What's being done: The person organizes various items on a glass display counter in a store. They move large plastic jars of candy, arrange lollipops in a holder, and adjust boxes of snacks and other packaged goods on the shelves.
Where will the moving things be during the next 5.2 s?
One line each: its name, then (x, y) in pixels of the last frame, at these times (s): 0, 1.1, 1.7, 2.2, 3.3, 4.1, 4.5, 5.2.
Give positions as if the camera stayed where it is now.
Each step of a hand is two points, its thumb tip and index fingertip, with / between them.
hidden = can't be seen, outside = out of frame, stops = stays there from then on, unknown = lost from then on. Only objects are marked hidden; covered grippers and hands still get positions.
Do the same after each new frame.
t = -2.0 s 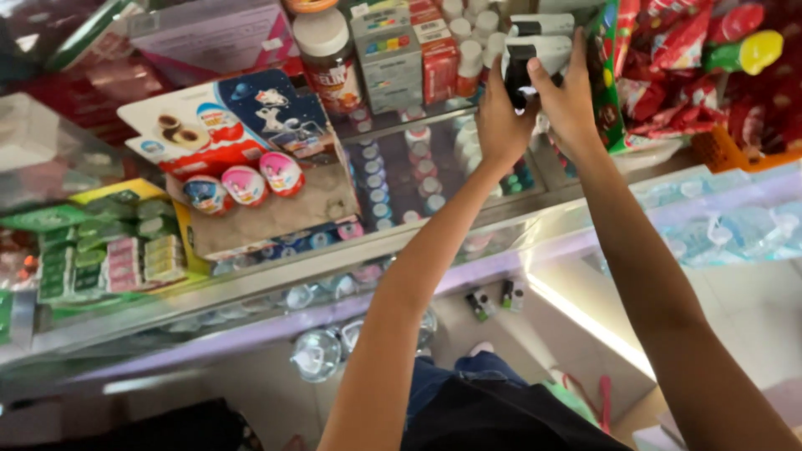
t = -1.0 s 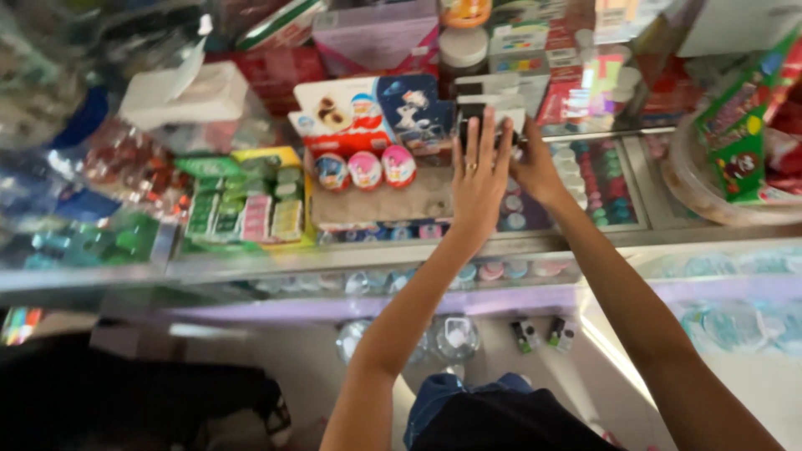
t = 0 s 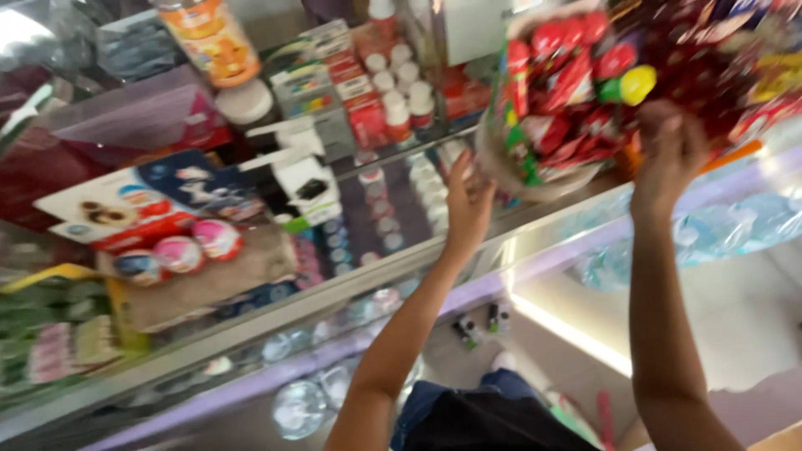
small black-and-white boxes: (298, 182) (298, 182) (298, 182) (251, 184) (240, 186) (257, 171) (260, 173) (276, 174)
round tub topped with a box of red candies: (560, 98) (517, 99) (514, 103) (513, 104) (496, 110) (430, 135) (373, 157) (381, 152)
left hand: (494, 181)/(471, 150) (314, 158)/(279, 124) (299, 185)/(245, 155) (292, 176)/(233, 171) (283, 178)/(240, 164) (285, 174)/(252, 156) (303, 175)/(236, 168) (301, 217)/(266, 194)
right hand: (671, 117)/(654, 111) (588, 136)/(570, 113) (580, 152)/(573, 131) (577, 153)/(573, 132) (539, 141)/(543, 120) (489, 166)/(494, 157) (443, 190)/(440, 172) (452, 184)/(446, 163)

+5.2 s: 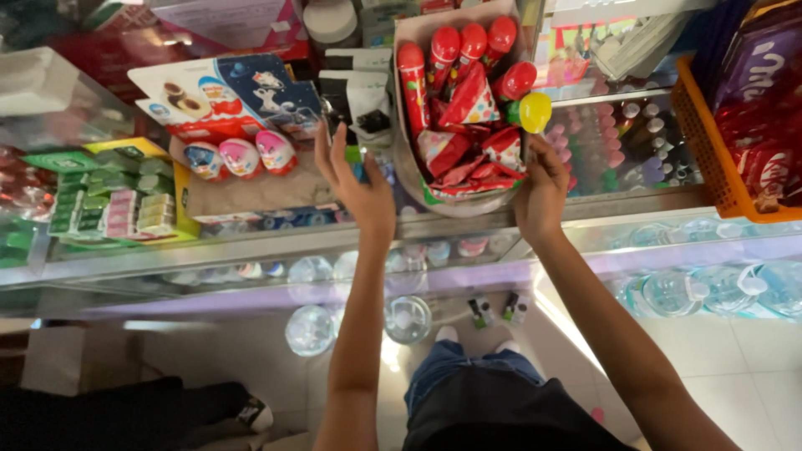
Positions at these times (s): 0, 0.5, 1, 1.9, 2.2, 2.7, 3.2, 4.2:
round tub topped with a box of red candies: (465, 110) (477, 97) stops
orange basket of snack packets: (754, 119) (754, 119) (754, 119) (691, 135) (635, 144) (616, 133) (611, 126) (657, 104)
left hand: (366, 156)/(340, 123) (527, 219)/(514, 213) (744, 205)/(715, 154) (655, 210)/(653, 189) (596, 217)/(597, 200) (563, 199)/(559, 183) (531, 189)/(521, 181) outside
right hand: (528, 165)/(529, 141) (600, 156)/(601, 143) outside (752, 202)/(749, 188) (689, 204)/(679, 199) (667, 183)/(653, 179) (677, 164)/(650, 166) outside

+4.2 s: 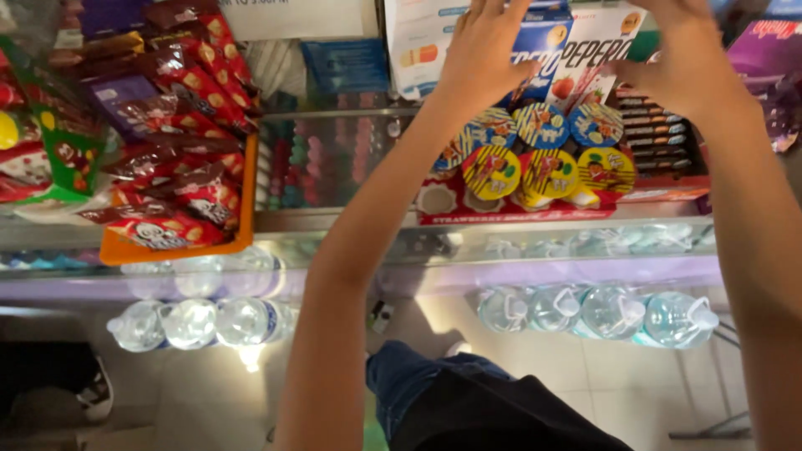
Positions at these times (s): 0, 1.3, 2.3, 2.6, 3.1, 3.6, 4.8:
red cardboard cup tray: (516, 194) (518, 199) (450, 198) (460, 200) (458, 199) (460, 195) (452, 196)
blue-lidded snack cup: (456, 148) (456, 148) (378, 157) (390, 135) (393, 137) (393, 125) (309, 124)
blue-lidded snack cup: (493, 129) (493, 129) hidden hidden hidden hidden (399, 99)
left hand: (529, 57)/outside (423, 161)/(427, 137) (381, 190)/(382, 179) (398, 194)/(389, 179) (388, 201)/(385, 191) (387, 192)/(393, 192) (379, 187)/(359, 165)
right hand: (613, 65)/(630, 6) (589, 229)/(599, 219) (390, 181)/(358, 141) (391, 158)/(372, 119) (391, 158)/(377, 120) (392, 147)/(375, 107) (400, 118)/(401, 80)

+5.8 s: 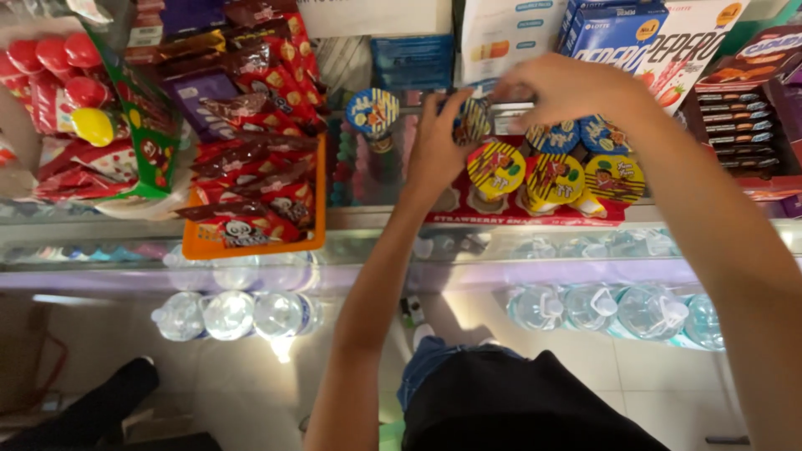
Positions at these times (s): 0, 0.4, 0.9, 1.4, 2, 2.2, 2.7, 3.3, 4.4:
blue-lidded snack cup: (467, 121) (442, 100) stops
blue-lidded snack cup: (553, 133) (541, 123) (501, 86) (497, 95) stops
blue-lidded snack cup: (606, 135) (606, 135) (606, 135) (601, 132) (670, 121) (665, 121) (672, 123) stops
yellow-lidded snack cup: (496, 170) (496, 170) (501, 170) (402, 168) (410, 149) stops
yellow-lidded snack cup: (555, 179) (555, 179) (555, 179) (555, 179) (565, 180) (554, 172) (408, 194) (384, 188) (376, 185)
yellow-lidded snack cup: (613, 179) (613, 179) (613, 179) (613, 179) (613, 179) (613, 179) (640, 172) (670, 174) (676, 176)
left hand: (477, 142)/(469, 86) (456, 116)/(452, 78) (501, 167)/(477, 110) (431, 177)/(383, 139) (574, 212)/(531, 133) (570, 194)/(528, 126) (434, 205)/(374, 168) (408, 193)/(356, 173) (508, 231)/(503, 219)
right hand: (512, 126)/(495, 96) (528, 157)/(543, 113) (496, 112)/(503, 66) (564, 132)/(585, 100) (642, 133)/(662, 97) (637, 136)/(664, 102) (617, 204)/(607, 152) (645, 203)/(654, 155) (501, 176)/(515, 148)

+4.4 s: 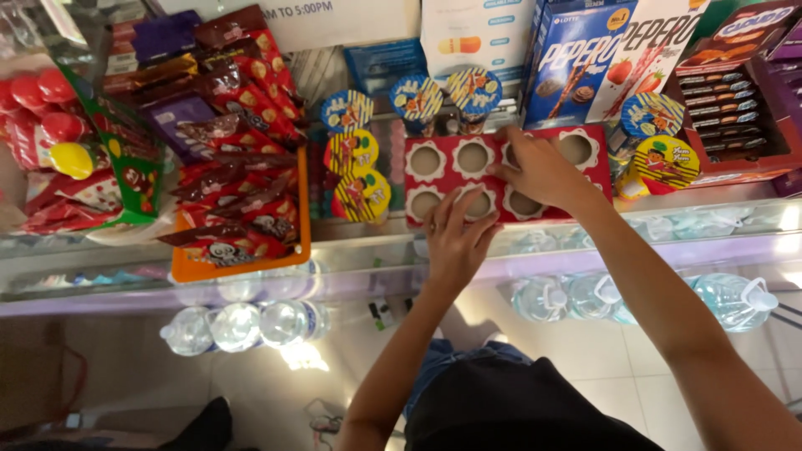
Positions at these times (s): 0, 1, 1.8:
red cardboard cup tray: (506, 175) (524, 171) (529, 181)
left hand: (500, 226)/(494, 215) (452, 197)/(405, 152) (439, 195)/(432, 158)
right hand: (491, 170)/(504, 141) (522, 210)/(506, 144) (613, 125)/(645, 69)

